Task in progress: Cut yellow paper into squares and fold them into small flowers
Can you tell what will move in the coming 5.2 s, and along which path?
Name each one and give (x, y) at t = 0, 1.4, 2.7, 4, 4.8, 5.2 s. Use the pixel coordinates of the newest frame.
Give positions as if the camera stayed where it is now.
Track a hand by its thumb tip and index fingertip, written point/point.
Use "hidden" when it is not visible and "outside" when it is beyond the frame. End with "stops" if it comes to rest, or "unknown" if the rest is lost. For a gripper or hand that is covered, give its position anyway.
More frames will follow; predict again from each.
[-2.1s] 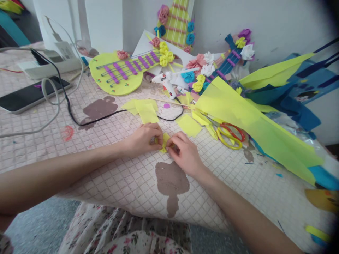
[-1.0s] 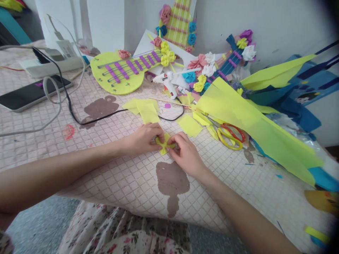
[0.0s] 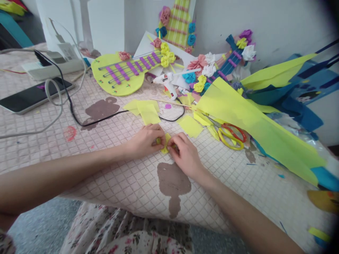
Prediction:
small folded yellow paper square: (165, 144) (171, 144) (166, 147) (171, 143) (171, 139) (167, 144)
left hand: (162, 144)/(163, 145) (165, 147)/(165, 148) (166, 142)/(163, 138) (169, 142)/(167, 136) (166, 140)/(165, 135) (165, 149)/(163, 142)
right hand: (171, 147)/(169, 147) (168, 151)/(170, 146) (173, 141)/(173, 139) (178, 140)/(181, 135) (181, 146)/(179, 139) (177, 147)/(174, 150)

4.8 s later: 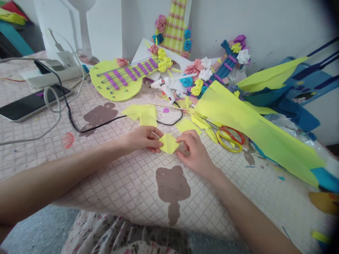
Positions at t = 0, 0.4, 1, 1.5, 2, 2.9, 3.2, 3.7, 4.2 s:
left hand: (164, 145)/(163, 139) (164, 154)/(162, 147) (160, 152)/(161, 154) (161, 151)/(161, 153) (162, 153)/(160, 153) (161, 150)/(160, 152) (161, 150)/(159, 152) (160, 150)/(161, 150) (162, 149)/(162, 149)
right hand: (180, 150)/(177, 144) (175, 152)/(172, 154) (175, 154)/(173, 156) (175, 153)/(174, 155) (173, 152)/(174, 154) (174, 153)/(174, 156) (173, 153)/(174, 155) (173, 153)/(174, 154) (172, 150)/(172, 150)

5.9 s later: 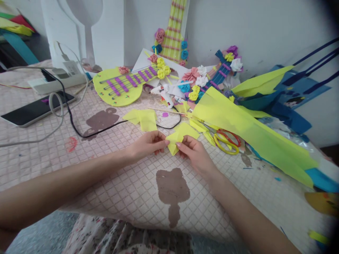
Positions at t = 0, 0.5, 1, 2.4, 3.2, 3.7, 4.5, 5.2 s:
small folded yellow paper square: (174, 142) (172, 151) (169, 145) (167, 151) stops
left hand: (171, 143)/(167, 143) (171, 146)/(165, 148) (166, 141)/(163, 143) (161, 153)/(161, 155) (161, 151)/(160, 154) (161, 151)/(160, 153) (160, 151)/(162, 153) (163, 152)/(165, 151)
right hand: (177, 144)/(178, 146) (177, 147)/(177, 146) (174, 153)/(173, 148) (174, 155)/(174, 157) (173, 154)/(174, 157) (172, 154)/(174, 156) (175, 155)/(172, 153) (172, 156)/(170, 153)

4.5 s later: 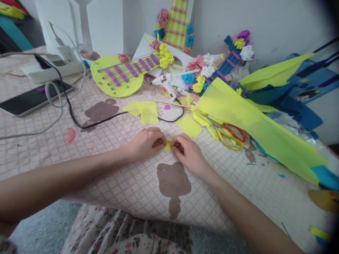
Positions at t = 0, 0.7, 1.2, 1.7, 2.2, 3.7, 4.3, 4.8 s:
left hand: (161, 144)/(163, 146) (164, 145)/(166, 144) (163, 148)/(166, 145) (165, 143)/(167, 141) (167, 140)/(166, 143) (162, 137)/(163, 137) (168, 140)/(166, 141) (168, 138)/(165, 140)
right hand: (176, 149)/(173, 147) (173, 149)/(171, 147) (174, 148)/(171, 149) (175, 145)/(174, 147) (176, 143)/(176, 145) (175, 140)/(175, 141) stops

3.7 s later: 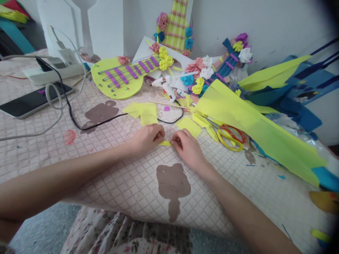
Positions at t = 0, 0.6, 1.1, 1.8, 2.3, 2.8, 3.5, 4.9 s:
small folded yellow paper square: (166, 143) (169, 144) (171, 141) (169, 143) (167, 138) (171, 136) (173, 140) (211, 141)
left hand: (161, 139)/(162, 139) (167, 141)/(165, 143) (167, 139)/(165, 142) (168, 140)/(166, 142) (170, 141)/(166, 142) (167, 133)/(167, 140) (170, 138)/(166, 142) (207, 138)/(204, 139)
right hand: (174, 142)/(174, 142) (174, 142)/(174, 144) (173, 142)/(174, 142) (173, 142)/(173, 144) (175, 140)/(175, 144) (178, 138)/(178, 142) (173, 142)/(173, 146) (231, 140)/(235, 135)

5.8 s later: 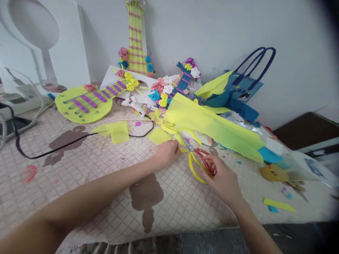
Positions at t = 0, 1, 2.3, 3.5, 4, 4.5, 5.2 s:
small folded yellow paper square: (183, 150) (176, 153) (174, 154) hidden hidden hidden hidden
red and yellow handled scissors: (195, 157) (189, 166) (189, 166) (191, 167) (195, 166) (188, 166) (188, 166)
folded yellow paper strip: (179, 138) (179, 138) (170, 141) (178, 150) stops
left hand: (177, 150)/(177, 151) (170, 153)/(168, 156) (173, 142)/(170, 140) (174, 151)/(173, 152) (173, 152)/(173, 153) (174, 153)/(174, 155) (172, 168)/(177, 164)
right hand: (204, 169)/(205, 160) (189, 142)/(189, 143) (176, 142)/(177, 139) (194, 172)/(195, 162) (200, 176)/(202, 166) (193, 175)/(193, 166) (192, 176)/(193, 167)

